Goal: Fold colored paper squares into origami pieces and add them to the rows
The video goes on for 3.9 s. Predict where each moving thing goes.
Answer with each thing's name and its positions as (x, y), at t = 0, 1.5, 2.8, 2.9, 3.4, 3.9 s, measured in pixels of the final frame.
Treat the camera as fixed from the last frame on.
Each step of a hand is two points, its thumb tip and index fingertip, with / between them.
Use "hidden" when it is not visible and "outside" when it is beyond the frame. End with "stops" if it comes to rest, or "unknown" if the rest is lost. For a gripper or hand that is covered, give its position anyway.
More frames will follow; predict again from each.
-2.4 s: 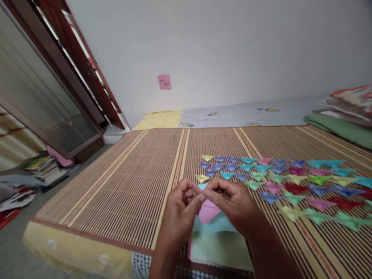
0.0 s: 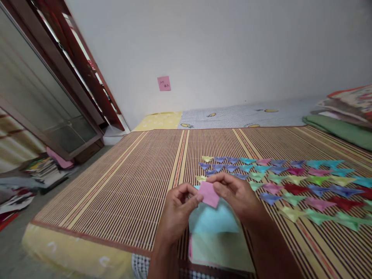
pink origami paper: (209, 195) (198, 183) stops
left hand: (204, 195)/(199, 202) (196, 188)/(200, 185) (196, 188)/(198, 184) (196, 187)/(198, 184) (197, 186)/(198, 188) (199, 184)/(196, 179)
right hand: (212, 184)/(211, 186) (207, 186)/(202, 189) (206, 182)/(207, 187) stops

